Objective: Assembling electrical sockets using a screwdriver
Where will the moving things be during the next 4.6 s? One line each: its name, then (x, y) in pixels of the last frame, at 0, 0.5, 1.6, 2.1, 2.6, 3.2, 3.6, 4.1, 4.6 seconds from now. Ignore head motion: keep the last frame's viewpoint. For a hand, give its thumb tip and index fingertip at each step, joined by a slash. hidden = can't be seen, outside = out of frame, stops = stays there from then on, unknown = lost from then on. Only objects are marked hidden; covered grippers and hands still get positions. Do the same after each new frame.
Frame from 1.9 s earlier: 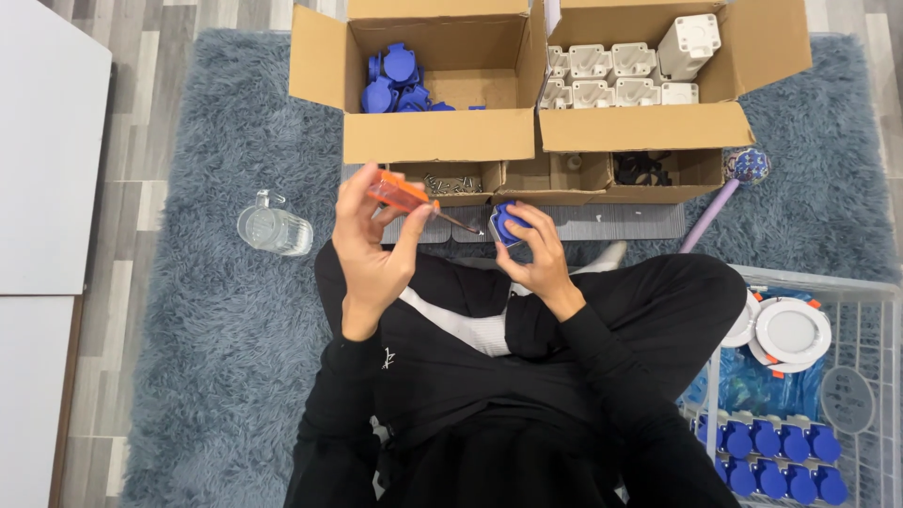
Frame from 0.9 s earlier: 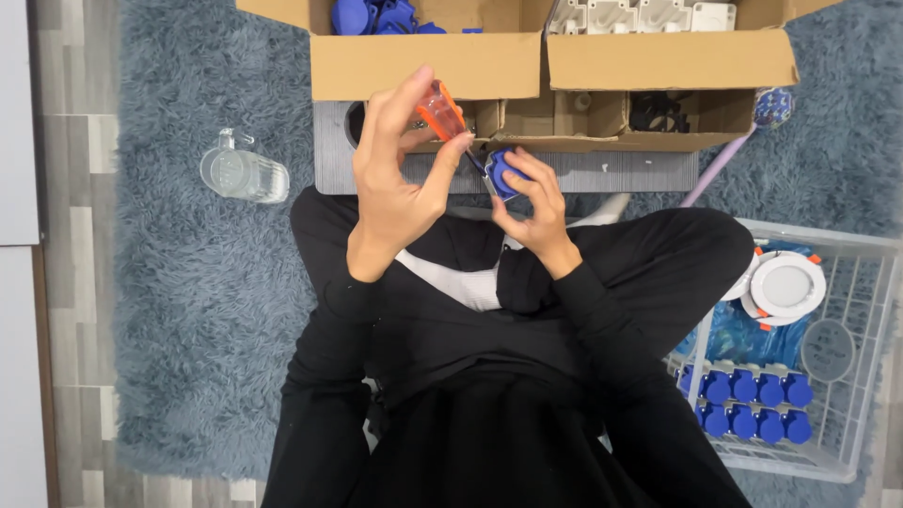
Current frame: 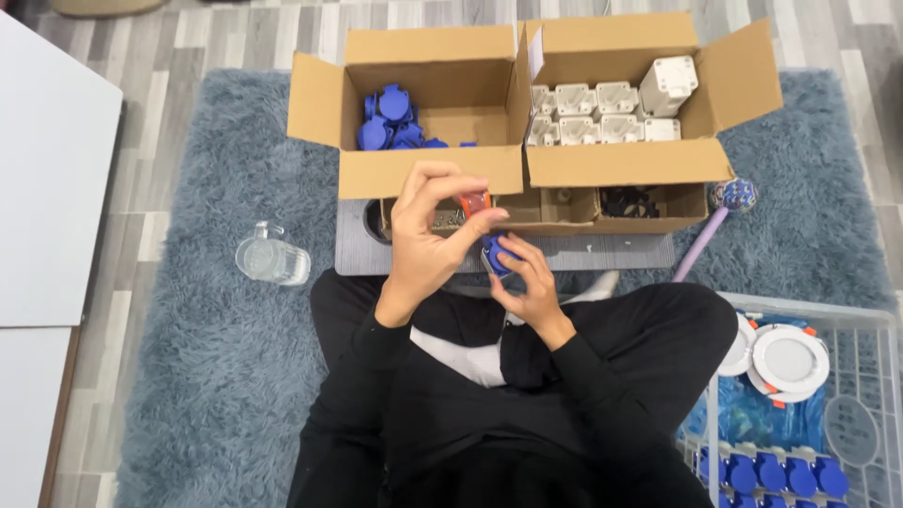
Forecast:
orange-handled screwdriver: (476, 206) (480, 203) (488, 214) (489, 214) (491, 212) (497, 221) (496, 215) (497, 216) (501, 221)
left hand: (505, 216)/(489, 178) (485, 210)/(496, 173) (502, 222)/(501, 182) (504, 220)/(504, 181) (499, 222)/(504, 179) (515, 233)/(512, 187) (507, 221)/(515, 182) (512, 223)/(513, 179) (517, 227)/(517, 186)

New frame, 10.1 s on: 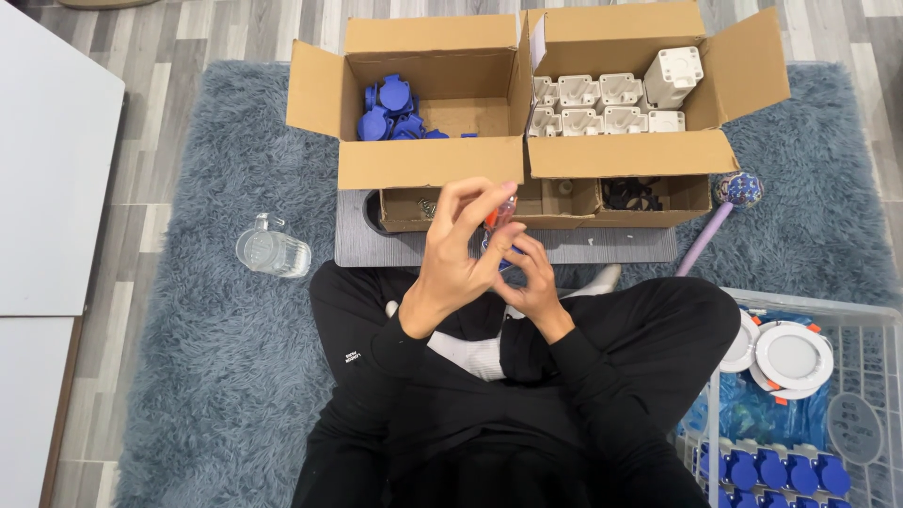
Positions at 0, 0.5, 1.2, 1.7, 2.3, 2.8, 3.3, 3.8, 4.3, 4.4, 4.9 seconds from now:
orange-handled screwdriver: (499, 216) (500, 209) (499, 210) (501, 208) (497, 211) (498, 213) (405, 189) (381, 203) (387, 199) (387, 201) (353, 221)
left hand: (518, 224)/(513, 180) (510, 219)/(514, 178) (510, 218)/(511, 181) (506, 218)/(517, 180) (512, 222)/(512, 175) (515, 227)/(514, 171) (430, 207)/(366, 152) (402, 203)/(348, 183) (408, 200)/(365, 184) (408, 201)/(365, 185) (373, 221)/(301, 223)

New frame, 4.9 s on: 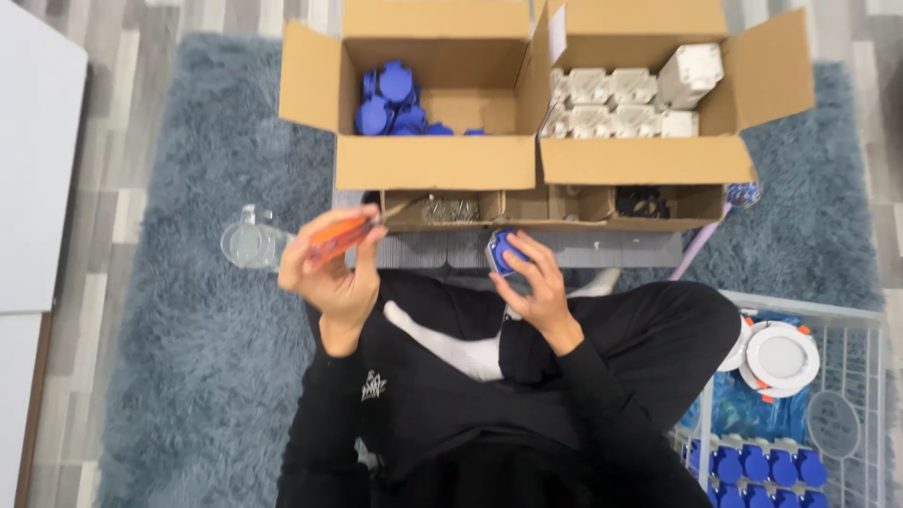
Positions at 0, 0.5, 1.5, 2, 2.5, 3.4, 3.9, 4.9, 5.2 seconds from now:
orange-handled screwdriver: (358, 230) (325, 282) (362, 311) (370, 310) (378, 311) (389, 308) (375, 292) (452, 228) (482, 233)
small metal screw: (432, 198) (475, 245) (499, 291) (502, 298) (502, 301) (496, 306) (485, 299) hidden hidden
left hand: (379, 227)/(301, 235) (345, 271)/(221, 285) (380, 306)/(260, 298) (388, 311)/(281, 294) (396, 310)/(296, 292) (408, 309)/(312, 282) (397, 296)/(293, 269) (477, 243)/(427, 187) (515, 250)/(494, 203)
right hand: (492, 272)/(503, 252) (482, 276)/(504, 248) (494, 292)/(487, 275) (502, 297)/(494, 283) (503, 301)/(496, 288) (500, 308)/(498, 297) (509, 287)/(518, 260) (491, 262)/(505, 243) (490, 263)/(504, 244)

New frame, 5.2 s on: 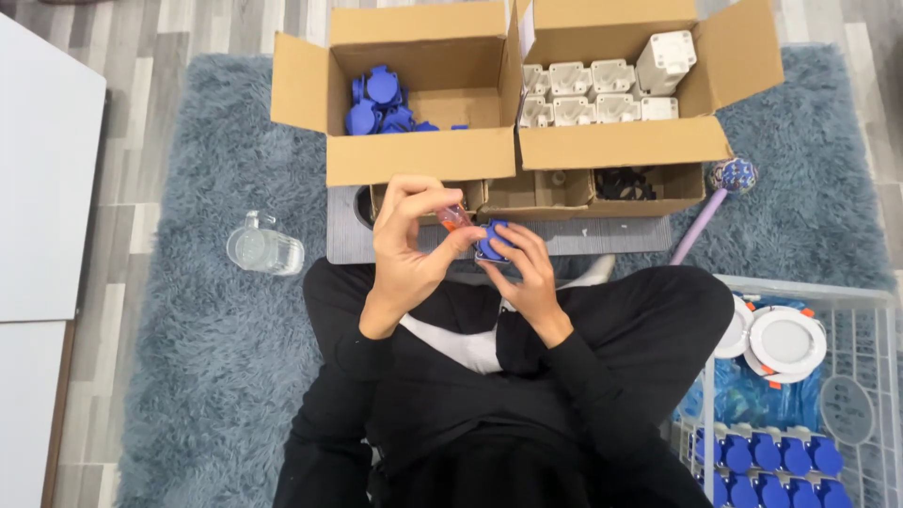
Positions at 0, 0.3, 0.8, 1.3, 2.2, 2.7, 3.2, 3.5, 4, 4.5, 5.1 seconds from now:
orange-handled screwdriver: (454, 217) (463, 221) (465, 222) (469, 221) (469, 226) (476, 224) (477, 222) (478, 231) (472, 221) (473, 228) (471, 230)
left hand: (486, 232)/(463, 189) (467, 225)/(475, 189) (472, 228)/(476, 190) (477, 229)/(480, 188) (489, 237)/(485, 196) (488, 236)/(489, 196) (485, 232)/(491, 195) (497, 237)/(493, 200) (484, 229)/(488, 190) (478, 235)/(494, 202) (470, 234)/(489, 199)

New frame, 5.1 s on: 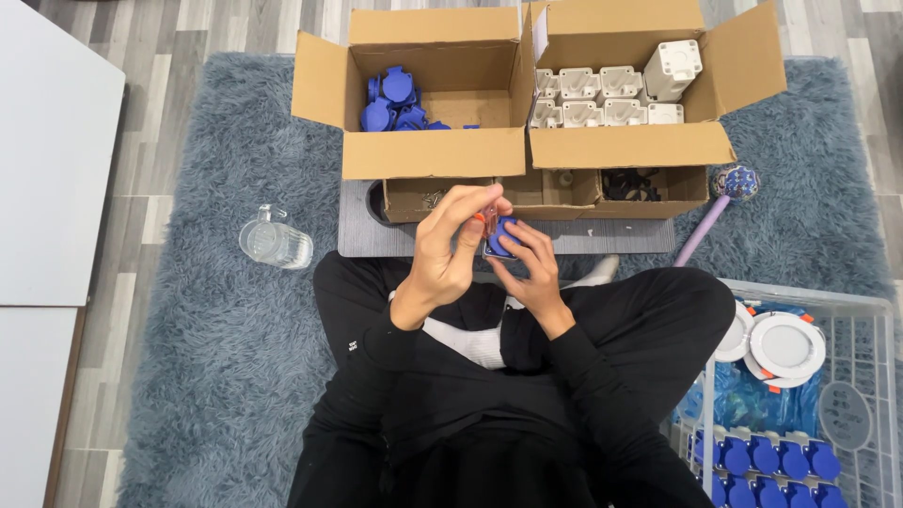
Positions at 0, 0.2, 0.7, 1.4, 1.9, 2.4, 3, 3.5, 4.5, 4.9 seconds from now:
orange-handled screwdriver: (485, 217) (484, 218) (491, 217) (670, 463) (703, 488) (689, 486) (672, 466) (660, 454) (595, 443) (571, 439)
left hand: (484, 222)/(504, 187) (499, 227)/(499, 182) (508, 230)/(503, 179) (648, 470)/(684, 469) (690, 502)/(704, 491) (678, 495)/(683, 490) (660, 478)/(663, 471) (656, 478)/(641, 473) (671, 476)/(662, 469) (654, 479)/(641, 488)

